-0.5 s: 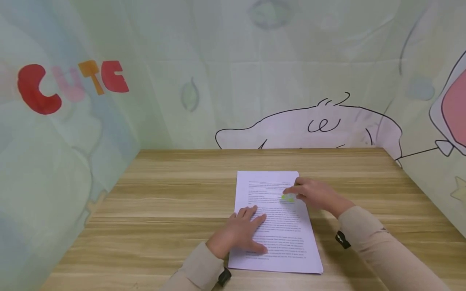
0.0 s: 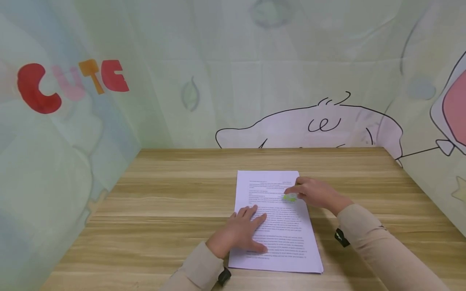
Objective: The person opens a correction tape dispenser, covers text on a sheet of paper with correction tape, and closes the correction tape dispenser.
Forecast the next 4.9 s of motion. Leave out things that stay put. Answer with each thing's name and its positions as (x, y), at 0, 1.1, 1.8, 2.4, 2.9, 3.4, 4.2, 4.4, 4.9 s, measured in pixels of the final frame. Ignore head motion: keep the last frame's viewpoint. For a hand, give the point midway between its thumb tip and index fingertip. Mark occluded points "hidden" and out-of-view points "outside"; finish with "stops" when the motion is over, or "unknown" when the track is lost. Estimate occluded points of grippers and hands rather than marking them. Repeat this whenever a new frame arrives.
green correction tape dispenser: (290, 197) (289, 198) (292, 199) (296, 198) (302, 198) (304, 198) (283, 194) (274, 195) (262, 198)
right hand: (282, 194) (280, 196) (284, 196) (288, 195) (292, 196) (295, 195) (275, 191) (266, 192) (254, 194)

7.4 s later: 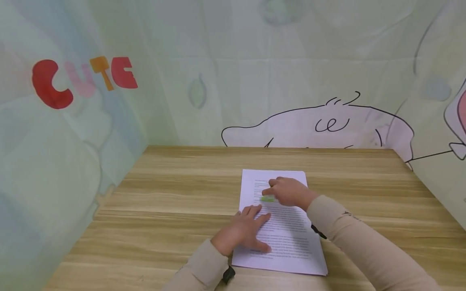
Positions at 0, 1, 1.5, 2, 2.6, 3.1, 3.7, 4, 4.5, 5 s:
green correction tape dispenser: (268, 198) (280, 193) (287, 195) (284, 197) (283, 198) (284, 198) (285, 199) (286, 199) (288, 199) (292, 199)
right hand: (261, 194) (272, 189) (279, 191) (277, 192) (275, 194) (276, 194) (277, 194) (278, 194) (280, 195) (284, 195)

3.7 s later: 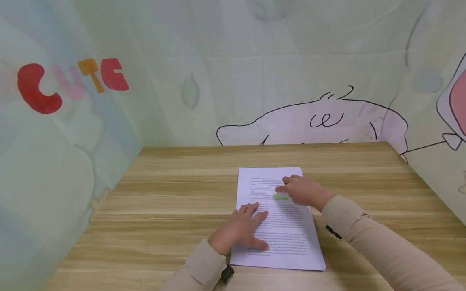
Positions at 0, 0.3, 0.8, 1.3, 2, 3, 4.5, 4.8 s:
green correction tape dispenser: (281, 196) (282, 196) (285, 196) (288, 196) (298, 197) (302, 191) (278, 197) (278, 197)
right hand: (273, 192) (274, 191) (276, 192) (281, 192) (292, 193) (294, 186) (270, 191) (270, 192)

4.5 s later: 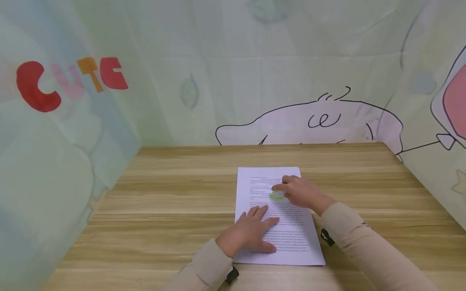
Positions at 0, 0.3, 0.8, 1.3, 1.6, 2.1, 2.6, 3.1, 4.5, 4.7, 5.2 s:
green correction tape dispenser: (277, 196) (278, 196) (277, 196) (281, 196) (283, 196) (287, 196) (289, 192) (291, 193) (270, 199) (271, 197) (266, 196)
right hand: (269, 191) (270, 191) (270, 191) (273, 191) (275, 191) (280, 191) (282, 188) (284, 189) (263, 195) (264, 194) (260, 192)

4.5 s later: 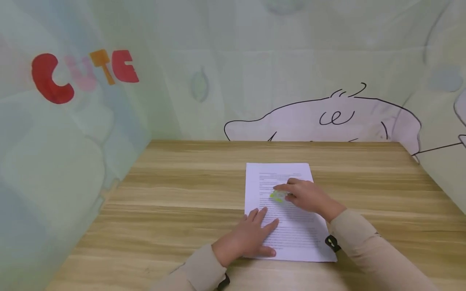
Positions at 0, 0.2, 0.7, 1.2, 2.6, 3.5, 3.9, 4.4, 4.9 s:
green correction tape dispenser: (278, 196) (279, 195) (274, 193) (274, 194) (285, 195) (302, 189) (305, 191) stops
right hand: (272, 192) (272, 191) (268, 189) (267, 190) (278, 189) (294, 184) (298, 187) stops

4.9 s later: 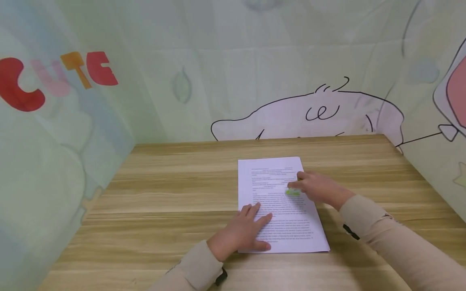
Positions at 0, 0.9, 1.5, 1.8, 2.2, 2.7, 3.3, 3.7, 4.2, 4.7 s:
green correction tape dispenser: (293, 192) (301, 191) (299, 184) (297, 187) (287, 190) (271, 194) (259, 196) (258, 197) (257, 197) (261, 197)
right hand: (286, 187) (295, 186) (292, 182) (290, 183) (279, 188) (264, 191) (252, 192) (250, 193) (251, 193) (255, 193)

